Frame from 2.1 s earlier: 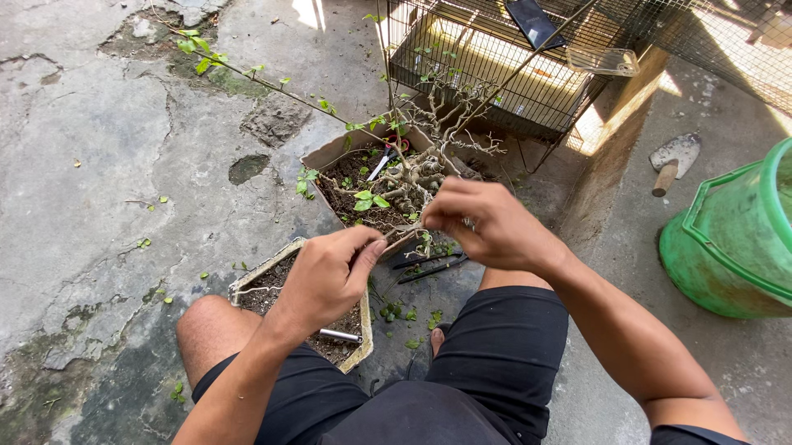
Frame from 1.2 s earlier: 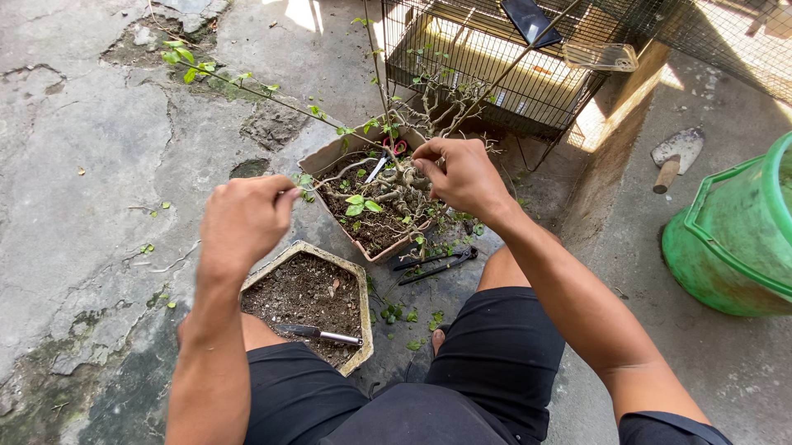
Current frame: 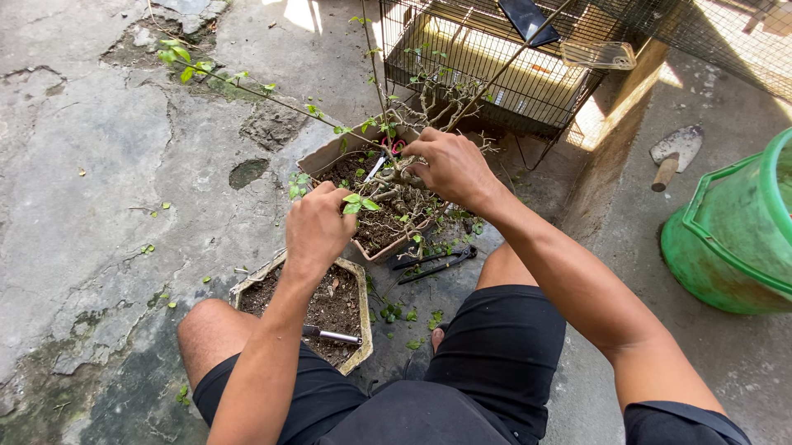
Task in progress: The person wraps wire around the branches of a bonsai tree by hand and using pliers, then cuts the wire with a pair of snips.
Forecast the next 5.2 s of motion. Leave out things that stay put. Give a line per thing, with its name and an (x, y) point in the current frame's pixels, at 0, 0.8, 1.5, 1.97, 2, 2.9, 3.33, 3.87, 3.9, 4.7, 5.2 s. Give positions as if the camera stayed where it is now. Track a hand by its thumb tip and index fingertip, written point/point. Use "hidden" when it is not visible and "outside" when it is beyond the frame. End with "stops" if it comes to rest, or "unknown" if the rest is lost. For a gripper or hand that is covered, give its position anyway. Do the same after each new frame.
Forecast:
thin silver bonsai wire: (350, 205) (351, 212) (352, 220) (348, 215) (347, 215) (324, 213) (297, 233) (259, 253) (262, 251) (316, 226) (327, 259)
left hand: (348, 207)/(348, 194) (353, 216)/(343, 216) (352, 227)/(345, 229) (345, 221)/(341, 227) (345, 221)/(340, 227) (325, 218)/(322, 218) (286, 252)/(289, 232) (252, 263)/(243, 241) (250, 260)/(243, 241) (278, 205)/(297, 221) (281, 210)/(319, 208)
right hand: (410, 169)/(406, 153) (413, 170)/(402, 167) (396, 186)/(399, 173) (394, 189)/(404, 182) (394, 190)/(405, 182) (393, 188)/(400, 180) (377, 163)/(376, 152) (293, 254)/(291, 245) (297, 249)/(299, 240) (344, 240)/(336, 248) (331, 270)/(340, 279)

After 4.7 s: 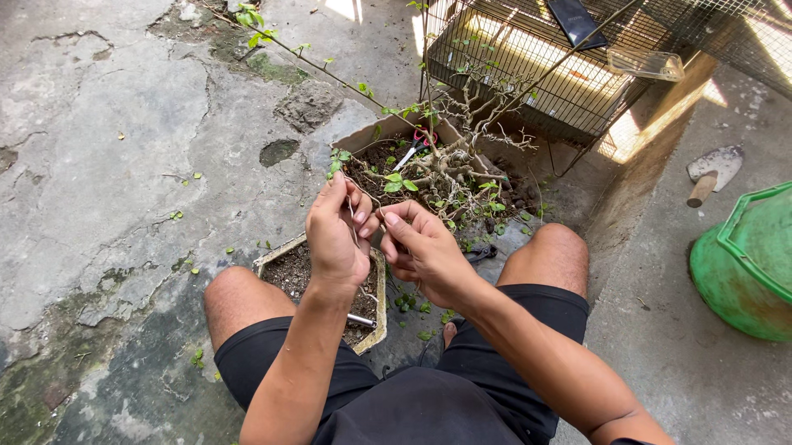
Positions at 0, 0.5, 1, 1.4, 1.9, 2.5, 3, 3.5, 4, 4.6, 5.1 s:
thin silver bonsai wire: (365, 198) (370, 232) (390, 239) (385, 237) (386, 253) (380, 251) (385, 245) (394, 244) (402, 221) (418, 237) (417, 238)
left hand: (332, 174)/(347, 191) (333, 180)/(368, 182) (328, 183)/(363, 197) (306, 178)/(335, 194) (328, 179)/(354, 200) (311, 181)/(340, 202) (315, 182)/(341, 194) (355, 208)/(385, 207) (378, 218)/(381, 234) (402, 234)/(403, 230) (411, 236)/(394, 239)
right hand: (392, 214)/(381, 221) (373, 242)/(380, 253) (400, 244)/(398, 257) (409, 247)/(391, 240) (412, 278)/(387, 274) (422, 270)/(405, 275) (413, 262)/(412, 275) (423, 264)/(417, 276) (462, 230)/(460, 244) (461, 247)/(448, 234) (432, 239)/(431, 259)

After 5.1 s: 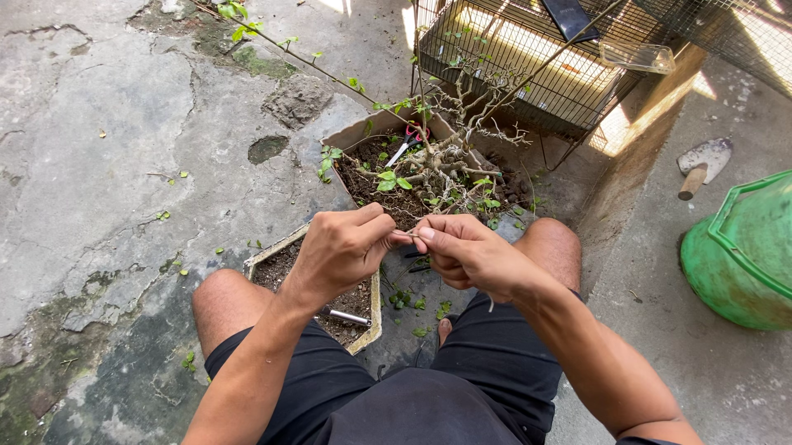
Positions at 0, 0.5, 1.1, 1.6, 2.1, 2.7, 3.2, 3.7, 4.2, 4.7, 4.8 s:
thin silver bonsai wire: (407, 234) (411, 218) (404, 219) (410, 232) (431, 244) (425, 224) (412, 221) (407, 209) (428, 234) (434, 245) (427, 233)
left hand: (401, 231)/(384, 235) (390, 221)/(390, 215) (383, 209)/(394, 207) (402, 216)/(405, 212) (411, 248)/(417, 249) (415, 230)/(413, 225) (385, 216)/(394, 214) (377, 209)/(374, 198) (396, 247)/(421, 232) (429, 256)/(419, 257) (413, 240)/(412, 242)
right hand: (423, 234)/(422, 254) (433, 223)/(428, 227) (414, 242)/(426, 234) (415, 255)/(402, 273) (464, 244)/(436, 242) (436, 227)/(434, 229) (430, 232)/(422, 238) (453, 215)/(430, 232) (447, 233)/(437, 231) (453, 252)/(465, 262) (445, 245)/(453, 258)

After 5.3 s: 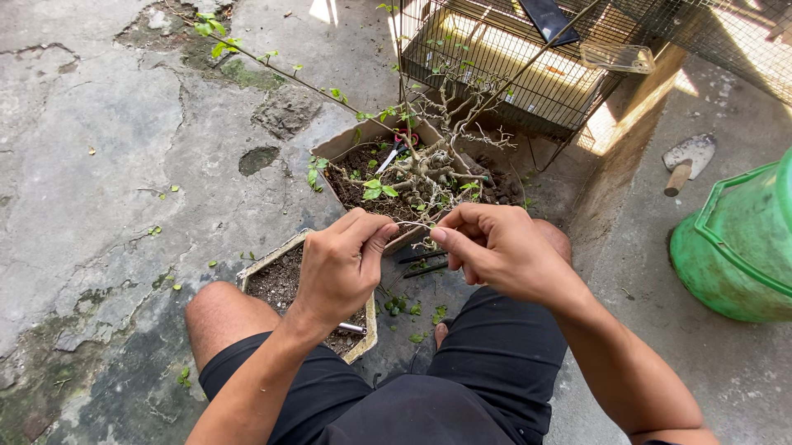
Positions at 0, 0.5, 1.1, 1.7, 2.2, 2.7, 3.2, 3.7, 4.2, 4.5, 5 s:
thin silver bonsai wire: (413, 225) (417, 240) (388, 240) (363, 246) (357, 222) (406, 262) (407, 259) (410, 250) (414, 234) (412, 228) (415, 224)
left hand: (390, 226)/(390, 227) (399, 236)/(406, 240) (360, 199)/(376, 218) (275, 214)/(291, 212) (358, 228)/(317, 200) (392, 260)/(391, 281) (386, 262)/(396, 262) (388, 261)/(379, 266) (405, 250)/(413, 267) (397, 231)/(409, 230) (397, 232)/(410, 237)
right hand: (439, 233)/(440, 239) (429, 244)/(432, 248) (457, 195)/(431, 210) (419, 259)/(411, 262) (430, 244)/(419, 233) (432, 264)/(417, 252) (431, 256)/(416, 247) (431, 255)/(420, 250) (433, 232)/(423, 221) (434, 231)/(418, 234) (436, 228)/(425, 221)

